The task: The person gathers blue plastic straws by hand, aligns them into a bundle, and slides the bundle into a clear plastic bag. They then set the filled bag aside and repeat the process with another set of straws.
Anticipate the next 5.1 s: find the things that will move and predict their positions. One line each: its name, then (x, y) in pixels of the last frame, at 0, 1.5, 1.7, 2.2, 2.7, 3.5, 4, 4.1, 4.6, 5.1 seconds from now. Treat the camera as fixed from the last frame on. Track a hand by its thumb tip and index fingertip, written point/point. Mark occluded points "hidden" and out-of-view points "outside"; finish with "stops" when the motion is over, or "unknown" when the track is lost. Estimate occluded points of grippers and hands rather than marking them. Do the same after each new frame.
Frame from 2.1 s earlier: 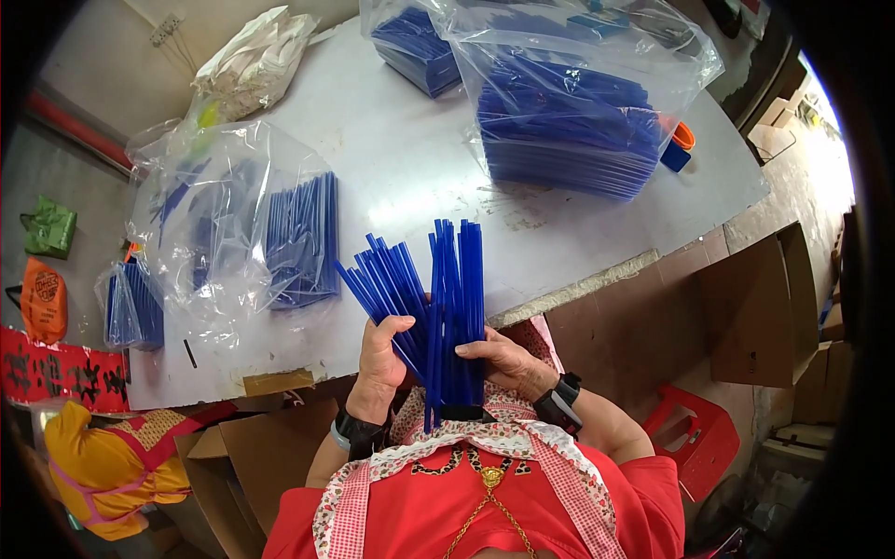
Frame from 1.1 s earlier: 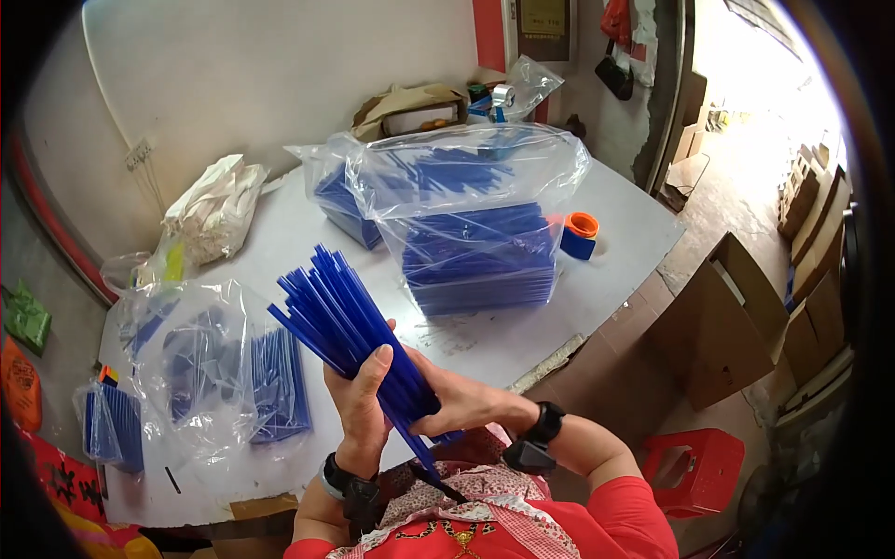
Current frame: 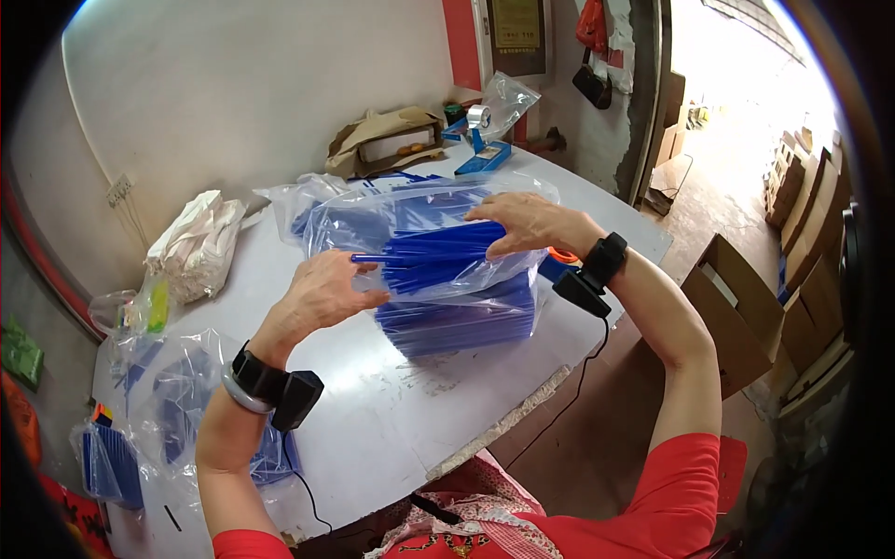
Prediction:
bundle of blue straws: hidden hidden hidden hidden hidden hidden hidden hidden (223, 403) (125, 399)
large clear bag of blue straws: (450, 279) (450, 279) (450, 279) (417, 258) (439, 274) stops
left hand: (389, 291)/(369, 267) (377, 265)/(385, 254) (323, 240)/(311, 227) (302, 214)/(307, 221) (303, 202)/(312, 205) (210, 331)/(212, 324) (241, 434)/(231, 419) (248, 429)/(236, 420) (234, 415)/(220, 401) (180, 403)/(163, 387)
right hand: (494, 247)/(463, 211) (699, 317)/(670, 230) (591, 200)/(591, 181) (495, 156)/(494, 157) (525, 150)/(527, 150) (636, 208)/(629, 191) (559, 356)/(553, 348) (557, 377)/(551, 370) (546, 409)/(542, 405) (509, 441)/(501, 433)

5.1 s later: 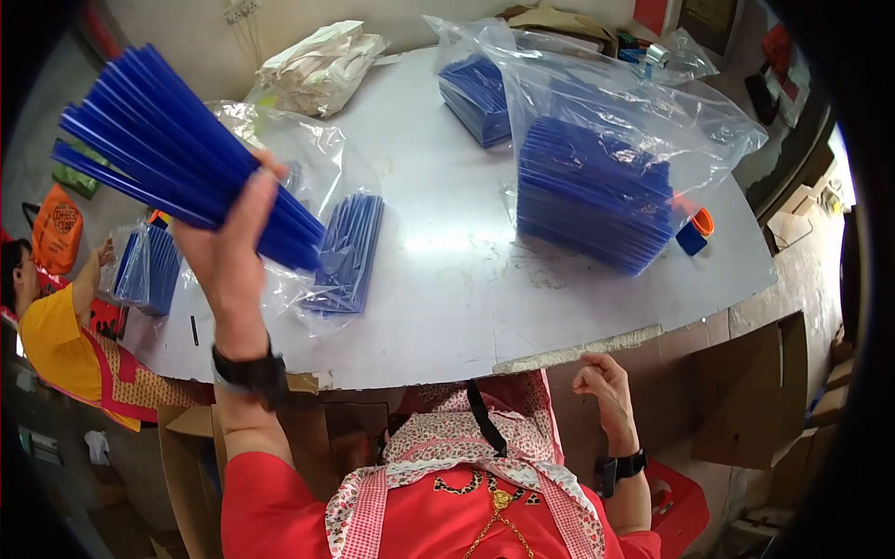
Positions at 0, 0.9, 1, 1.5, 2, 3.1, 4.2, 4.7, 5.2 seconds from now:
bundle of blue straws: (192, 168) (462, 355) (460, 356) (461, 354) (463, 356) (470, 356) (461, 358) (461, 358) (454, 345)
left hand: (266, 183)/(251, 162) (465, 376)/(468, 355) (462, 377)/(466, 355) (458, 378)/(463, 355) (454, 380)/(458, 356) (481, 380)/(473, 338) (444, 376)/(458, 342) (454, 383)/(458, 348) (479, 368)/(476, 340)
right hand: (585, 367)/(579, 355) (497, 344)/(477, 324) (498, 345)/(477, 323) (506, 345)/(481, 324) (512, 346)/(484, 329) (494, 337)/(472, 323) (512, 339)/(479, 328) (510, 346)/(488, 324) (467, 355)/(482, 313)

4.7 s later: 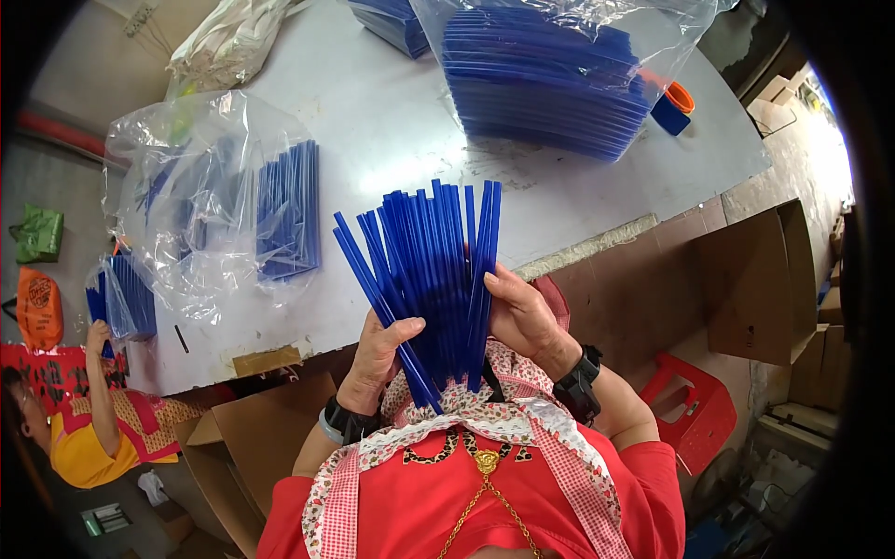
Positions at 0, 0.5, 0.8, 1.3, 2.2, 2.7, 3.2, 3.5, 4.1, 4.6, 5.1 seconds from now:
bundle of blue straws: (434, 291) (424, 278) (447, 313) (435, 271) (430, 286) (432, 288) (434, 287) (433, 288) (400, 287) (411, 295) (407, 296)
left hand: (431, 322)/(430, 280) (456, 299)/(448, 266) (456, 345)/(466, 329) (404, 273)/(429, 261) (406, 291)/(414, 254) (398, 292)/(409, 253) (410, 287)/(406, 254) (407, 288)/(404, 256) (415, 278)/(407, 247) (401, 299)/(410, 258) (388, 308)/(394, 271)
right hand: (484, 268)/(457, 246) (439, 287)/(447, 235) (467, 303)/(431, 276) (456, 344)/(447, 311) (459, 322)/(434, 312) (462, 320)/(438, 308) (464, 323)/(441, 306) (466, 321)/(442, 307) (424, 335)/(427, 283) (452, 318)/(441, 293) (457, 318)/(448, 293)

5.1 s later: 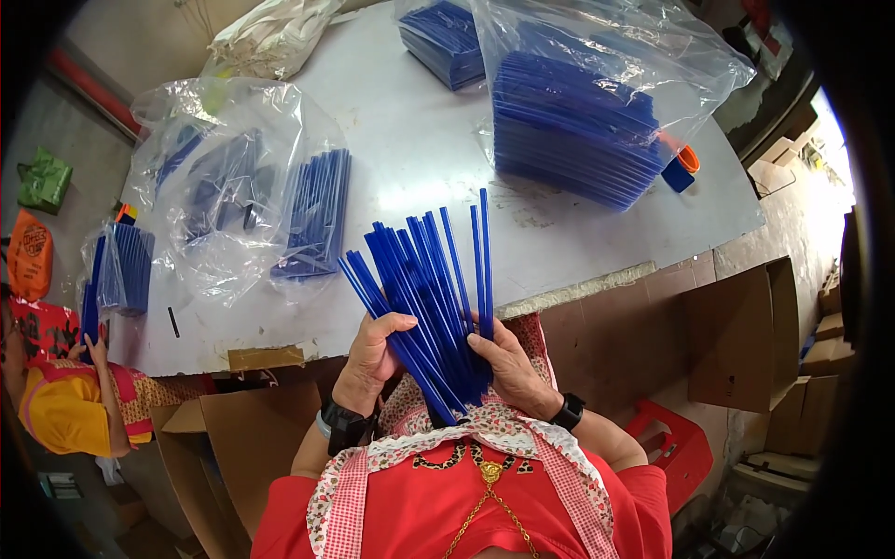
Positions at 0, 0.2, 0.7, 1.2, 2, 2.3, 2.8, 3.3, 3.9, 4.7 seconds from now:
bundle of blue straws: (427, 310) (426, 312) (413, 320) outside outside (607, 69) hidden hidden hidden hidden
bundle of blue straws: hidden hidden hidden hidden hidden hidden hidden hidden (289, 183) (451, 307)
left hand: (410, 318)/(418, 285) (412, 322)/(415, 284) (429, 317)/(426, 269) unknown
right hand: (471, 337)/(462, 313) (474, 338)/(464, 312) (449, 355)/(433, 343) (528, 303)/(518, 283) (722, 118)/(718, 102) (722, 131)/(723, 119) (739, 213)/(741, 188) (658, 282)/(657, 264) (629, 303)/(628, 288) (459, 352)/(442, 343)

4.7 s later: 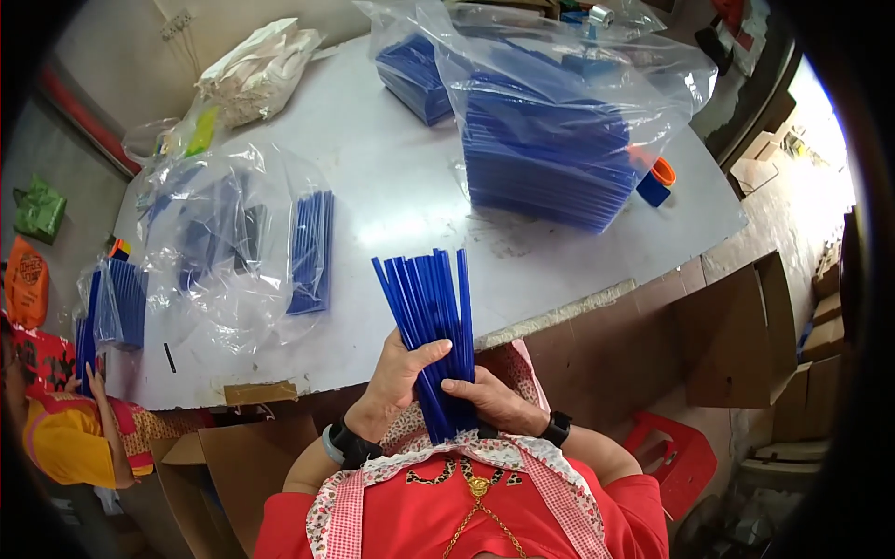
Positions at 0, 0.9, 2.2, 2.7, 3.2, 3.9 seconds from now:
left hand: (451, 341)/(451, 312) (417, 348)/(410, 308) (410, 355)/(401, 312) (415, 356)/(402, 314) (409, 359)/(402, 316) (425, 350)/(415, 325)

